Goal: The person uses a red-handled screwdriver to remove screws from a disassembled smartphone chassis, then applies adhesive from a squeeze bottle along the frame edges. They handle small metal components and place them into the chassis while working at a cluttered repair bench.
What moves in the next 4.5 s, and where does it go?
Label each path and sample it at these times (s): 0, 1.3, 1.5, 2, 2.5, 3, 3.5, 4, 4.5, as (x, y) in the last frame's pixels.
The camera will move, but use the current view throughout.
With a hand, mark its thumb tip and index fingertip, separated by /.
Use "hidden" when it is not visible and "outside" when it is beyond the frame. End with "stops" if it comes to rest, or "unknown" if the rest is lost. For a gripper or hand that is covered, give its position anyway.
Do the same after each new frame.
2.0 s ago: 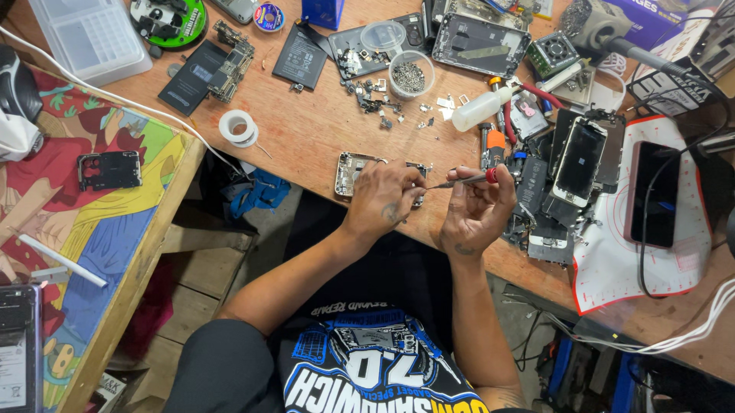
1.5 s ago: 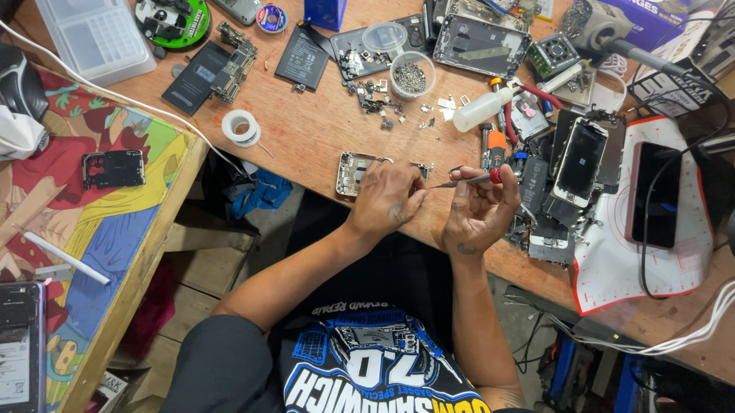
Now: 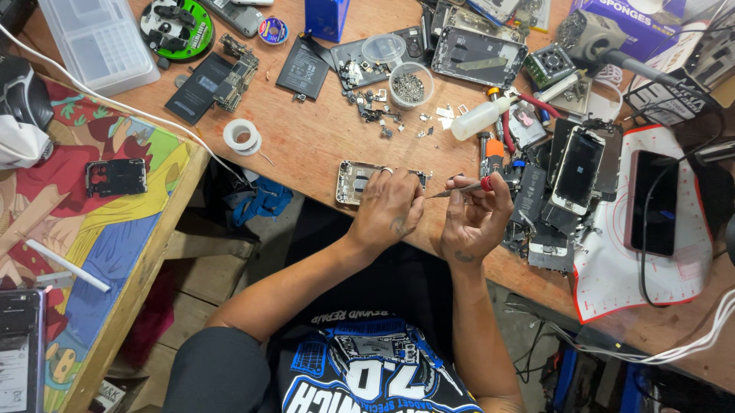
red-handled screwdriver: (464, 189) (471, 187) (475, 187) (477, 189) (479, 189) (479, 190) (480, 190) (485, 189) (461, 191)
left hand: (422, 198)/(415, 197) (418, 197)/(414, 197) (419, 195)/(414, 194) (424, 198)/(417, 197) (408, 163)/(403, 166) (422, 72)/(416, 70) (434, 75)/(410, 75) (411, 106)/(416, 114) (418, 190)/(419, 185)
right hand: (453, 192)/(494, 174) (466, 181)/(501, 170) (469, 182)/(509, 171) (475, 183)/(518, 173) (478, 184)/(520, 173) (477, 184)/(518, 174) (477, 185)/(517, 174) (482, 186)/(528, 174) (449, 192)/(486, 178)

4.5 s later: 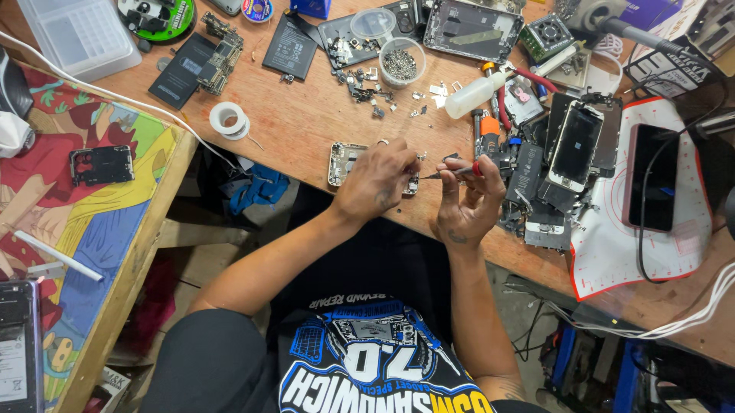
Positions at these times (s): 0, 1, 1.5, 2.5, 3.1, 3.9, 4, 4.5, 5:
red-handled screwdriver: (454, 173) (437, 166) (439, 166) (452, 166) (465, 168) (474, 168) (475, 168) (477, 167) (460, 166)
left hand: (410, 173)/(411, 168) (406, 174)/(409, 171) (406, 177)/(410, 171) (406, 179)/(411, 171) (420, 181)/(421, 179) (424, 168)/(419, 168) (425, 162)/(417, 165) (413, 57)/(412, 60) (412, 168)/(419, 154)
right hand: (442, 175)/(479, 159) (436, 166)/(452, 146) (430, 179)/(450, 151) (447, 170)/(483, 148) (462, 169)/(503, 150) (473, 168)/(517, 151) (472, 169)/(517, 151) (473, 168)/(515, 150) (458, 170)/(493, 151)

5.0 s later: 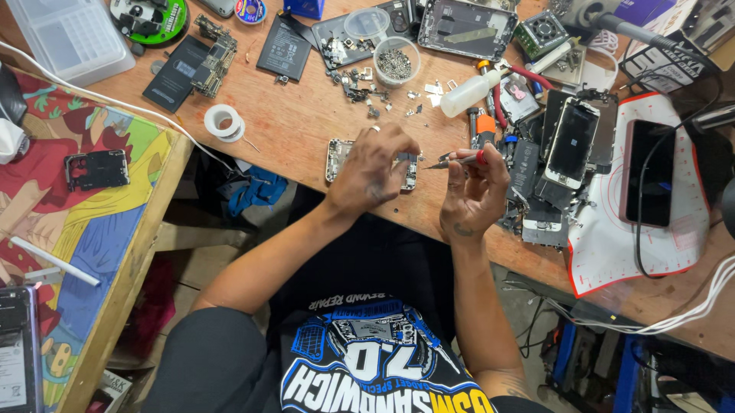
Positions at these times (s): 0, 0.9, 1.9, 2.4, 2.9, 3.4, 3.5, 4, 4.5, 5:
red-handled screwdriver: (455, 162) (429, 150) (439, 146) (439, 149) (445, 146) (455, 148) stops
left hand: (407, 164)/(413, 150) (406, 175)/(412, 150) (396, 168)/(410, 150) (399, 170)/(410, 149) (401, 169)/(410, 151) (409, 161)/(410, 159) (410, 160)/(409, 159) (415, 156)/(411, 152) (401, 100)/(400, 109) (390, 55)/(387, 56)
right hand: (453, 165)/(488, 146) (420, 151)/(441, 131) (440, 145)/(455, 122) (429, 153)/(457, 127) (440, 149)/(468, 126) (455, 148)/(490, 128) stops

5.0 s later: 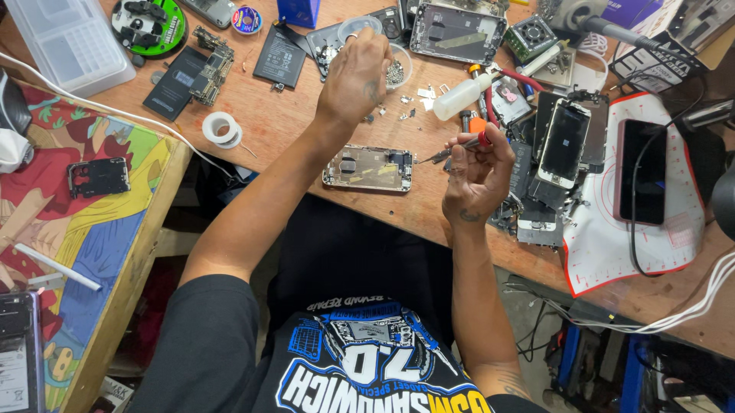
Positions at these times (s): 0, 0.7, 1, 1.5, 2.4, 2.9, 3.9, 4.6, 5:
red-handled screwdriver: (456, 149) (455, 146) (456, 146) (451, 136) (418, 141) (441, 131) (449, 128) (411, 161) (394, 166)
gold smartphone chassis: (367, 169) (370, 168) (368, 167) (368, 168) (359, 177) (375, 191) (371, 154) (348, 125) (344, 123)
left hand: (386, 58)/(383, 59) (396, 155)/(395, 145) (396, 146)/(393, 150) (394, 148)/(395, 152) (367, 209)/(358, 146) (384, 212)/(370, 162) (362, 142)/(361, 139) (332, 113)/(335, 110) (329, 118)/(330, 112)
right hand: (456, 149)/(487, 127) (455, 147)/(491, 123) (454, 147)/(491, 122) (442, 144)/(469, 116) (419, 149)/(423, 128) (440, 138)/(443, 120) (448, 136)/(454, 118) (403, 162)/(407, 156) (390, 167)/(385, 162)

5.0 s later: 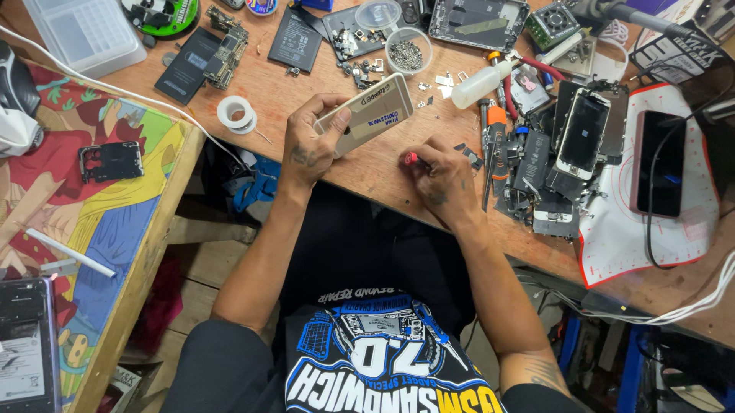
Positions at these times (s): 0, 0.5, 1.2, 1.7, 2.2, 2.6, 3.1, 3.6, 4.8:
red-handled screwdriver: (413, 161) (426, 60) (445, 128) (444, 198) (497, 130) (469, 129) (473, 123) (466, 129) (472, 151)
gold smartphone chassis: (365, 115) (361, 119) (383, 127) (400, 121) (405, 118) (411, 124) (411, 127) (412, 128) (413, 142)
left hand: (351, 109)/(352, 103) (347, 116)/(346, 108) (370, 133)/(370, 122) (386, 138)/(404, 124) (392, 133)/(400, 116) (397, 136)/(407, 120) (400, 139)/(402, 117) (402, 138)/(406, 110) (421, 166)/(431, 159)
right hand: (409, 162)/(404, 156) (436, 60)/(437, 63) (427, 141)/(427, 125) (413, 175)/(421, 177) (457, 144)/(469, 117) (457, 139)/(462, 120) (458, 134)/(473, 107) (452, 141)/(461, 118) (490, 71)/(527, 46)

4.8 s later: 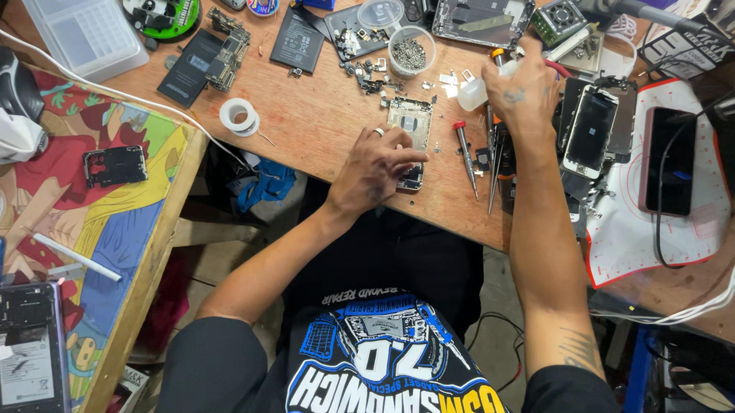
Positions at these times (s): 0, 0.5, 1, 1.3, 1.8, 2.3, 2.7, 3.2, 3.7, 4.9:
translucent squeeze bottle: (482, 88) (484, 130) (479, 163) (486, 179) (496, 205) (495, 207) (493, 208) (495, 206) (482, 204) (496, 208)
right hand: (486, 66)/(525, 39) (491, 130)/(570, 56) (463, 176)/(487, 134) (478, 195)/(498, 163) (490, 217)/(501, 187) (487, 217)/(496, 187) (484, 220)/(491, 186) (481, 215)/(494, 185) (469, 212)/(481, 181) (486, 217)/(497, 189)

